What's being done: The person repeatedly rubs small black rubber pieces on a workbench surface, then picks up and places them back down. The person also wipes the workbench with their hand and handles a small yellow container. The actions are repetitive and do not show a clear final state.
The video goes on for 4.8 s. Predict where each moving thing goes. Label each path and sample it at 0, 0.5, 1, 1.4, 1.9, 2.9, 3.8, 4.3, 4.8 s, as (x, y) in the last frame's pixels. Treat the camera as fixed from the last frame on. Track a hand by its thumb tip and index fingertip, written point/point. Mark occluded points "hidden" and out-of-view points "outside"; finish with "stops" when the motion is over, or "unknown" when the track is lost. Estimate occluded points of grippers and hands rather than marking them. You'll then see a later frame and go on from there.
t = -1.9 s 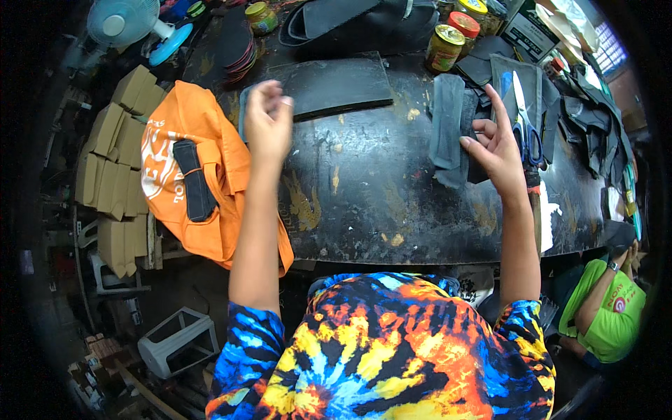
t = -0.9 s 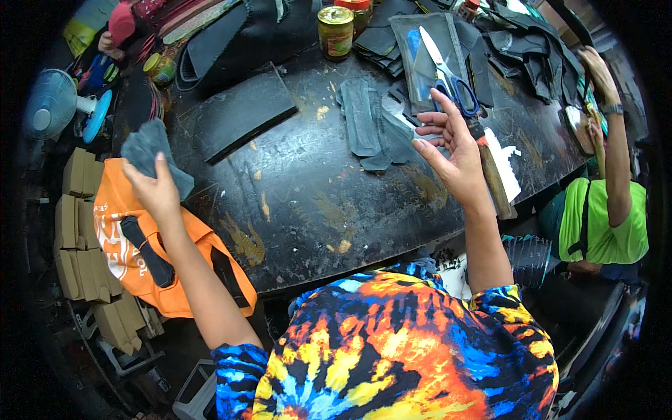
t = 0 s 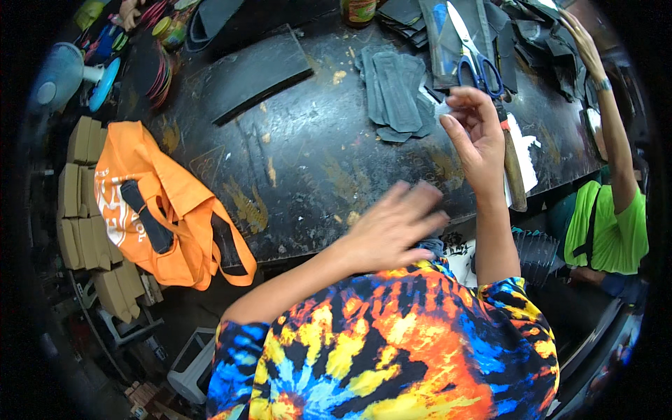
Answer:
stack of dark grey rubber pieces: (395, 92) (395, 92) (395, 92) (395, 92) (395, 92) (395, 92) (391, 92) (398, 93) (299, 41)
black rectangular slab: (258, 75) (258, 75) (258, 75) (258, 75) (258, 75) (314, 183) (337, 197) stops
left hand: (428, 258)/(443, 215) (385, 267)/(397, 225) (295, 190)/(312, 171) (247, 216)/(255, 205) (224, 228)/(239, 236) (252, 215)/(214, 186) (340, 91)/(331, 83) (382, 78)/(381, 83) (281, 44)/(285, 31)
right hand: (445, 116)/(450, 102) (348, 151)/(336, 125) (316, 213)/(305, 187) (293, 263)/(252, 209) (308, 281)/(249, 230) (281, 232)/(259, 159) (395, 98)/(422, 65) (405, 86)/(415, 56) (432, 41)/outside

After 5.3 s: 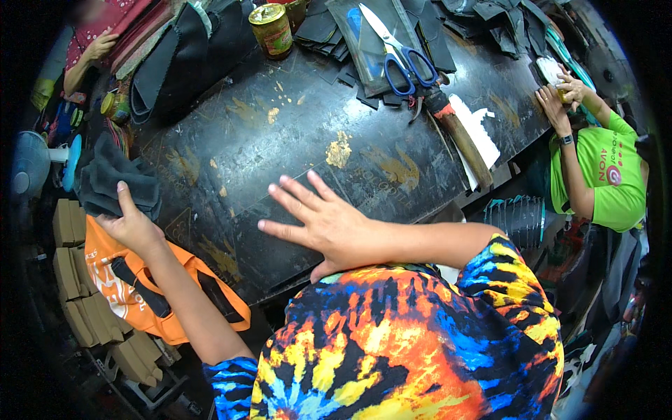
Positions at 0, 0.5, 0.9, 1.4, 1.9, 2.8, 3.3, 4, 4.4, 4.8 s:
stack of dark grey rubber pieces: (118, 181) (140, 177) (188, 154) (188, 173) (188, 173) (198, 158) (189, 170) stops
black rectangular slab: (299, 233) (290, 210) (290, 196) stops
claw hammer with wooden handle: (455, 133) (455, 133) (450, 123) (470, 138) (472, 113) (412, 176) stops
blue-handled scissors: (397, 52) (397, 52) (397, 52) (397, 52) (397, 52) (397, 52) (403, 99) (350, 97) (350, 97) (385, 74)
single black rubber strip: hidden hidden hidden hidden hidden hidden (196, 157) (203, 169) (232, 219) (279, 177)
left hand: (118, 183)/(100, 184) (147, 187)/(124, 167) (180, 177)/(170, 139) (273, 186)/(248, 147) (298, 190)/(271, 158) (193, 167)/(184, 149) (190, 174)/(180, 173) (199, 168)/(204, 159) (196, 157)/(198, 145) (278, 196)/(248, 138)
right hand: (313, 275)/(262, 225) (321, 242)/(264, 199) (438, 125)/(452, 82) (469, 147)/(477, 116) (484, 133)/(486, 106) (421, 164)/(420, 137) (415, 125)/(421, 86) (229, 155)/(184, 124) (276, 205)/(247, 201) (362, 131)/(356, 91)

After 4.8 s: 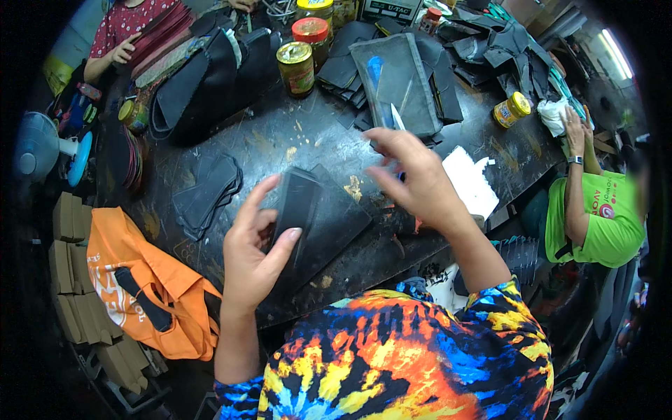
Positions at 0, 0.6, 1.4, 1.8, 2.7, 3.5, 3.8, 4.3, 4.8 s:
blue-handled scissors: (401, 131) (400, 58) (387, 64) stops
single black rubber strip: (296, 215) (292, 215) (315, 215) (313, 227) (315, 233) (320, 238) (323, 237) stops
left hand: (294, 232)/(270, 175) (283, 216)/(286, 199) (308, 214)/(291, 181) (308, 214)/(291, 178) (309, 219)/(301, 196) (314, 227)/(311, 209) (315, 227)/(311, 207) (319, 226)/(311, 208) (324, 224)/(303, 199)
right hand: (373, 178)/(372, 141) (396, 54)/(398, 33) (323, 200)/(319, 163) (323, 204)/(308, 182) (324, 211)/(316, 198) (330, 219)/(328, 211) (330, 220)/(328, 211) (329, 218)/(330, 212) (326, 215)/(324, 208)

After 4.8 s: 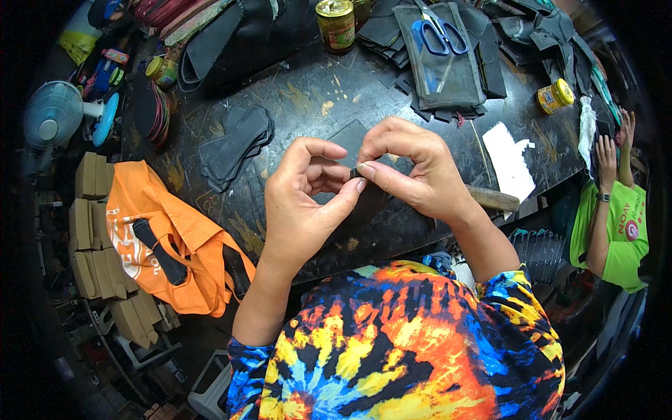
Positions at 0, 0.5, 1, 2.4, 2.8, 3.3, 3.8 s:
single black rubber strip: (360, 193) (354, 181) (348, 163) (350, 175) (348, 177) (350, 181) (354, 182)
left hand: (360, 180)/(338, 151) (341, 165)/(310, 131) (334, 153)/(322, 133) (349, 160)/(334, 116) (347, 162)/(342, 135) (348, 167)/(345, 147) (347, 170)/(346, 150)
right hand: (363, 170)/(361, 162) (369, 143)/(363, 137) (367, 151)/(355, 112) (367, 154)/(364, 124) (365, 158)/(358, 136) (367, 161)/(361, 144) (370, 164)/(370, 153)

